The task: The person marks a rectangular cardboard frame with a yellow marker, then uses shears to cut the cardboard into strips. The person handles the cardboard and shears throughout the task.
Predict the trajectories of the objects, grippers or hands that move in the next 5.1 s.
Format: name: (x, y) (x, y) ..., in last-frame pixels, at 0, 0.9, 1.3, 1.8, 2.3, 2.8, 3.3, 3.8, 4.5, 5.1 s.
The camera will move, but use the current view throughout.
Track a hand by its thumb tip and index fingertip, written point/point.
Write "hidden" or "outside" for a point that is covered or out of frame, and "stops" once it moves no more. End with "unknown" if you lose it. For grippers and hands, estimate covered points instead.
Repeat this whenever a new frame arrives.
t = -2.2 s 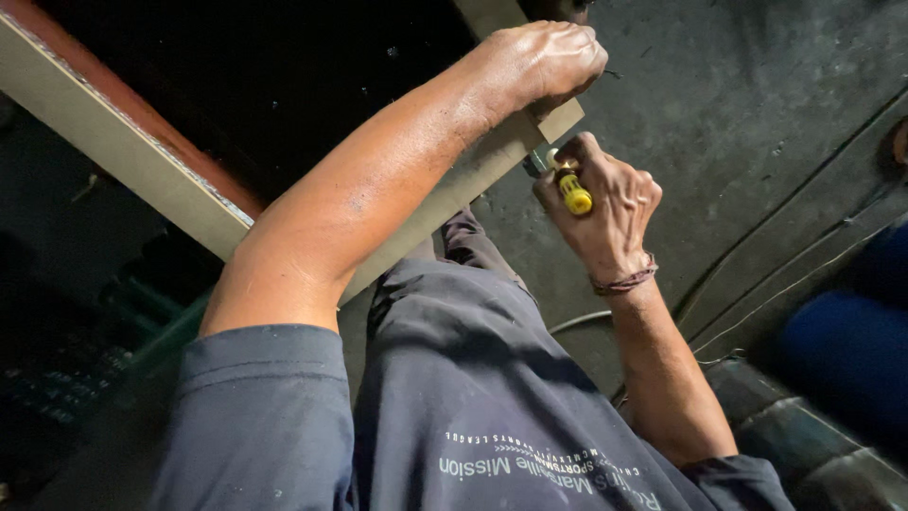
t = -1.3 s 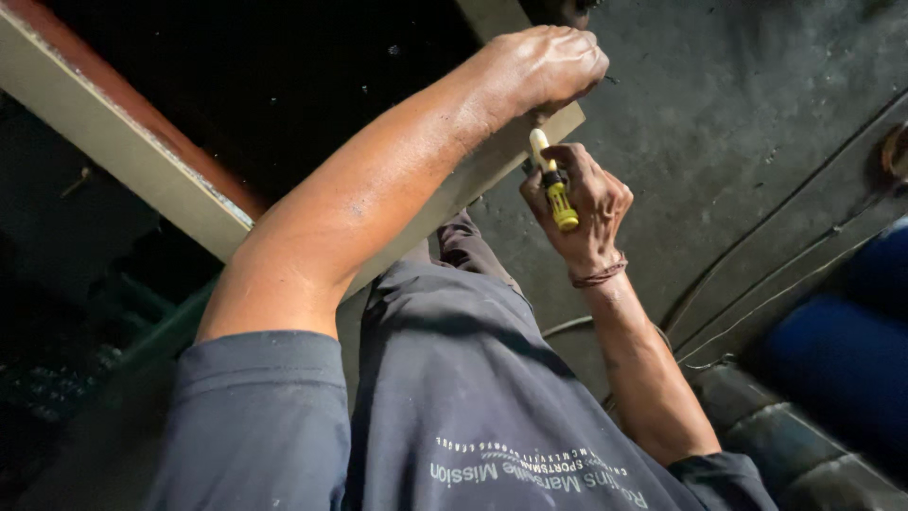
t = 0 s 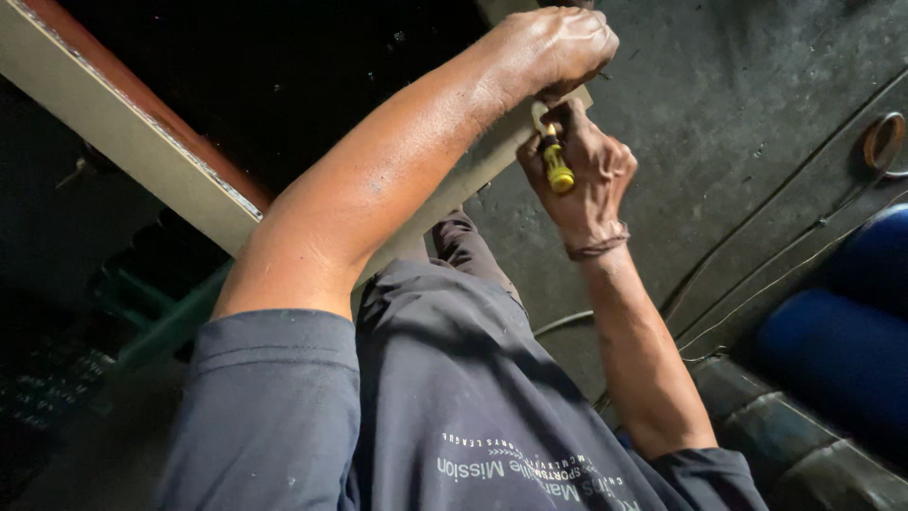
yellow marker: (553, 153) (256, 382) outside outside outside outside hidden hidden hidden hidden
large metal shears: hidden hidden hidden outside outside outside outside outside (553, 372) (667, 162)
left hand: (583, 72)/(580, 69) (267, 396)/(235, 396) outside outside outside outside outside outside (473, 350)/(496, 357) (609, 239)/(607, 233)
right hand: (525, 139)/(553, 111) (288, 393)/(283, 369) (148, 421)/(153, 404) (32, 388)/(45, 357) outside outside outside outside/(230, 481) (493, 378)/(509, 344) (620, 227)/(605, 203)

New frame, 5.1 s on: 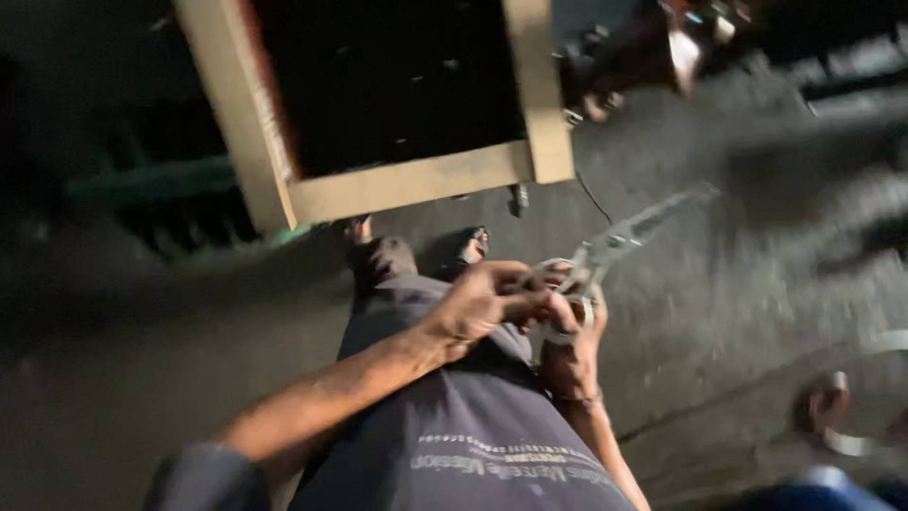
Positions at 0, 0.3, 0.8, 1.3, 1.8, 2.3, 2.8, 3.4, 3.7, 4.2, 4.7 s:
large metal shears: (607, 248) (621, 224) (563, 152) (550, 94) (526, 107) (633, 223) (490, 332) (508, 436) (479, 435) (460, 434) (474, 435)
tan cardboard strip: (411, 180) (411, 180) (411, 180) (393, 185) (385, 225) (505, 298) (398, 391) (409, 445) (428, 435) (424, 452) (434, 453)
left hand: (545, 300)/(546, 298) (563, 289)/(552, 274) (471, 183)/(463, 138) (477, 192)/(456, 142) (475, 240)/(483, 212) (494, 332)/(467, 279) (414, 388)/(405, 345) (423, 410)/(386, 419) (430, 407)/(422, 408) (419, 415)/(415, 409) (430, 415)/(424, 411)
right hand: (557, 294)/(555, 277) (574, 257)/(579, 264) (550, 201)/(578, 135) (562, 165)/(552, 116) (533, 162)/(543, 115) (596, 258)/(595, 248) (424, 369)/(436, 349) (505, 505)/(497, 416) (504, 508)/(466, 434) (497, 507)/(458, 452) (491, 507)/(460, 428)

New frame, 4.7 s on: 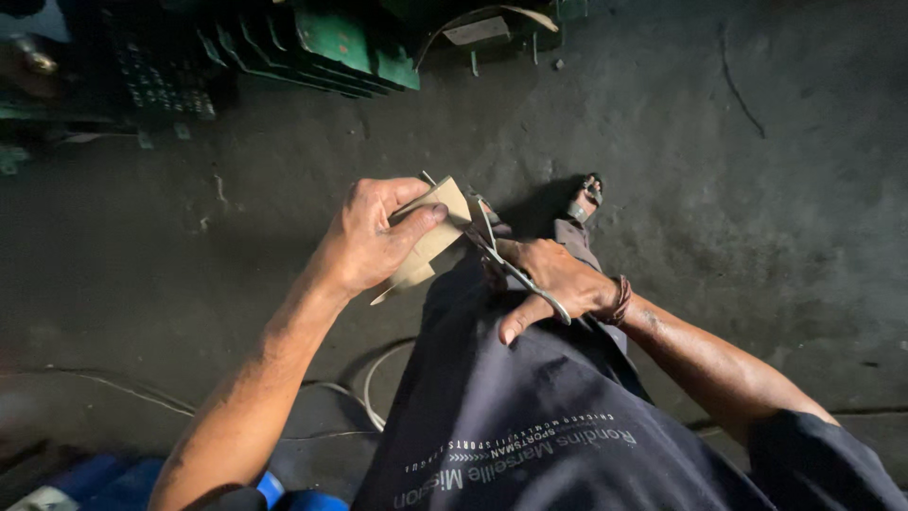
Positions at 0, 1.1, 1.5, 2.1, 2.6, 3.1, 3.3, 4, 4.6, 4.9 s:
large metal shears: (494, 251) (542, 254) (554, 253) (581, 258) (607, 267) (695, 252) (685, 233) (569, 261) (489, 280) (496, 282)
tan cardboard strip: (430, 234) (480, 254) (496, 254) (524, 256) (543, 264) (576, 267) (553, 241) (375, 238) (401, 233) (425, 227)
left hand: (442, 210)/(442, 213) (505, 217)/(507, 220) (523, 220)/(530, 220) (559, 235)/(562, 227) (590, 247)/(593, 243) (603, 257)/(616, 242) (523, 216)/(520, 212) (394, 241)/(406, 198) (441, 249)/(438, 224) (457, 240)/(459, 224)
right hand: (505, 345)/(497, 273) (527, 323)/(546, 283) (539, 319)/(559, 283) (560, 321)/(590, 294) (579, 327)/(616, 308) (595, 292)/(620, 281) (572, 255)/(591, 253) (495, 340)/(529, 277) (484, 378)/(478, 252) (511, 386)/(481, 287)

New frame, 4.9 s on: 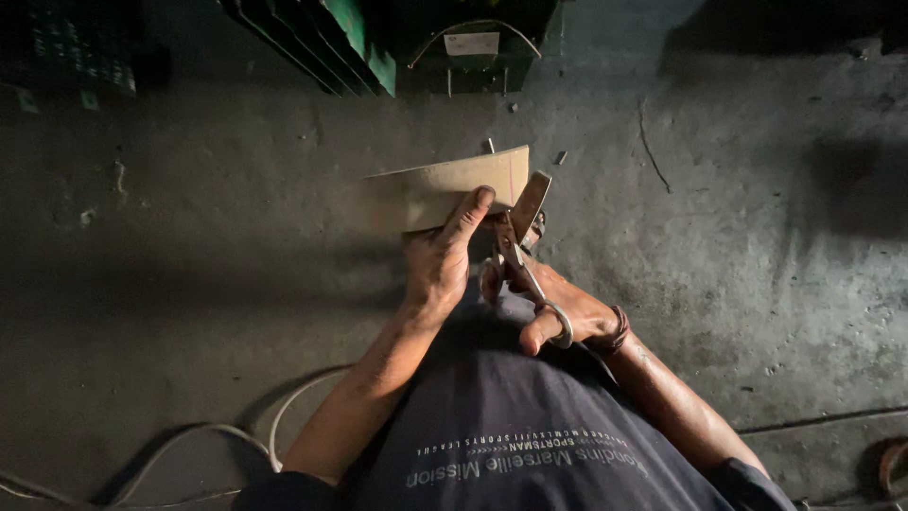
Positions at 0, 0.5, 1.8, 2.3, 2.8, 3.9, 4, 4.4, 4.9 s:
large metal shears: (514, 253) (525, 253) (548, 249) (537, 248) (535, 257) (488, 249) (491, 221) (544, 129) (476, 249)
tan cardboard strip: (440, 193) (448, 194) (440, 153) (471, 143) (469, 125) (398, 154) (373, 156) (385, 186) (372, 183)
left hand: (485, 201)/(480, 191) (492, 203)/(495, 201) (469, 170)/(467, 161) (495, 196)/(498, 202) (506, 202)/(486, 205) (420, 180)/(426, 188) (399, 182)/(411, 181) (409, 204)/(417, 209) (410, 202)/(415, 195)
right hand: (538, 352)/(483, 267) (500, 327)/(511, 287) (550, 355)/(519, 273) (536, 345)/(537, 279) (517, 337)/(518, 253) (492, 335)/(475, 276) (477, 291)/(470, 258) (452, 208)/(465, 182) (487, 338)/(449, 225)

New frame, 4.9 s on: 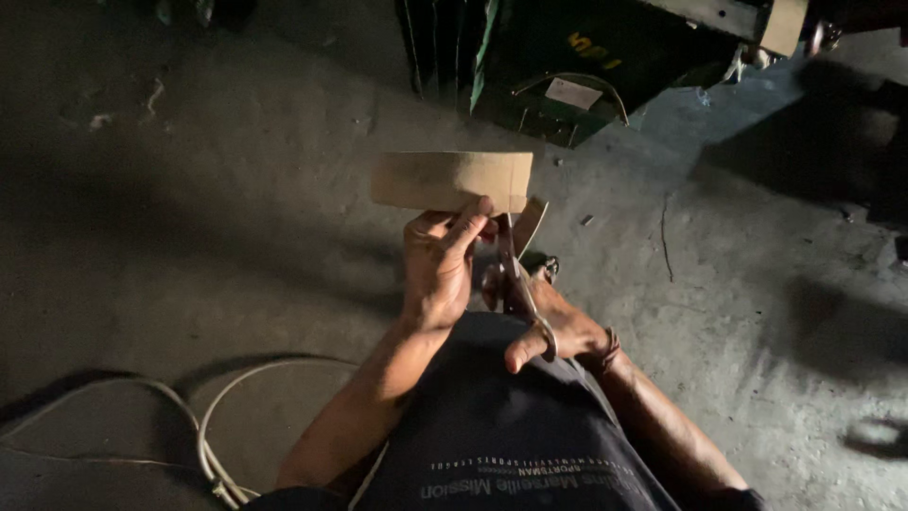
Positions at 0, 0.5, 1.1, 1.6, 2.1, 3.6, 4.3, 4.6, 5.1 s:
large metal shears: (516, 277) (514, 236) (463, 214) (447, 168) (510, 53) (382, 163) (377, 159) (367, 154) (371, 154)
tan cardboard strip: (451, 179) (447, 188) (392, 167) (341, 47) (408, 120) outside outside (428, 11) (431, 9)
left hand: (483, 210)/(487, 205) (486, 207)/(490, 212) (432, 179)/(437, 186) (355, 73)/(369, 90) (362, 182)/(359, 174) (334, 79)/(331, 67) (331, 80)/(330, 73) (330, 89)/(329, 84) (333, 91)/(332, 86)
right hand: (507, 368)/(492, 246) (495, 315)/(502, 282) (463, 285)/(453, 253) (435, 245)/(423, 218) (431, 74)/(450, 73) (369, 230)/(388, 206) (356, 210)/(388, 201) (349, 203)/(379, 193) (352, 205)/(391, 202)

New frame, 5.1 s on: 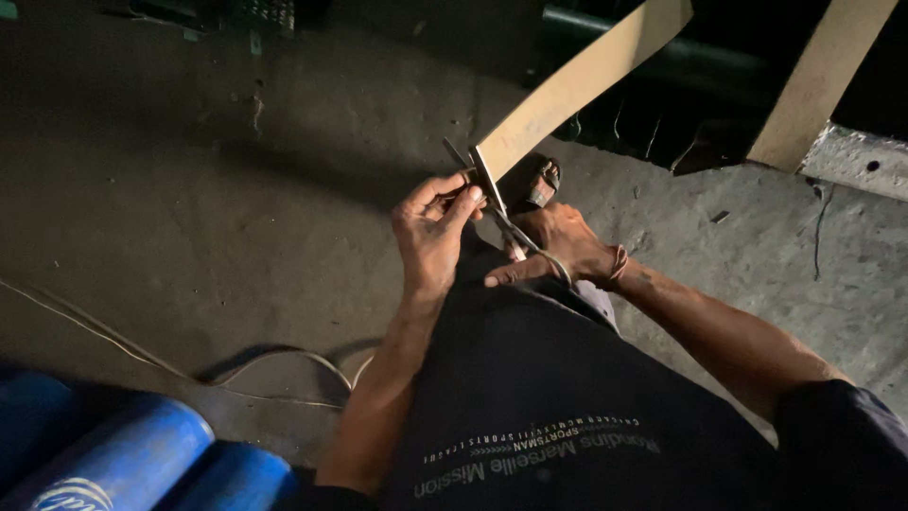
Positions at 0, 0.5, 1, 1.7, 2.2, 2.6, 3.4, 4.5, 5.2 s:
large metal shears: (502, 217) (572, 296) (524, 298) (520, 287) (512, 277) (512, 272) (523, 250) (516, 235) (580, 267)
tan cardboard strip: (582, 82) (568, 138) (590, 176) (584, 166) (566, 151) (563, 149) (552, 122) (584, 93) (580, 96)
left hand: (474, 190)/(470, 180) (499, 216)/(502, 216) (536, 241)/(537, 247) (536, 232)/(522, 231) (519, 232)/(508, 237) (515, 235)/(506, 242) (484, 190)/(481, 204) (484, 196)/(478, 213) (480, 197)/(480, 205)
right hand: (494, 288)/(521, 257) (544, 356)/(559, 313) (481, 352)/(498, 328) (478, 319)/(502, 306) (473, 308)/(504, 325) (476, 301)/(491, 318) (523, 325)/(527, 285) (521, 287)/(533, 272) (593, 331)/(584, 286)

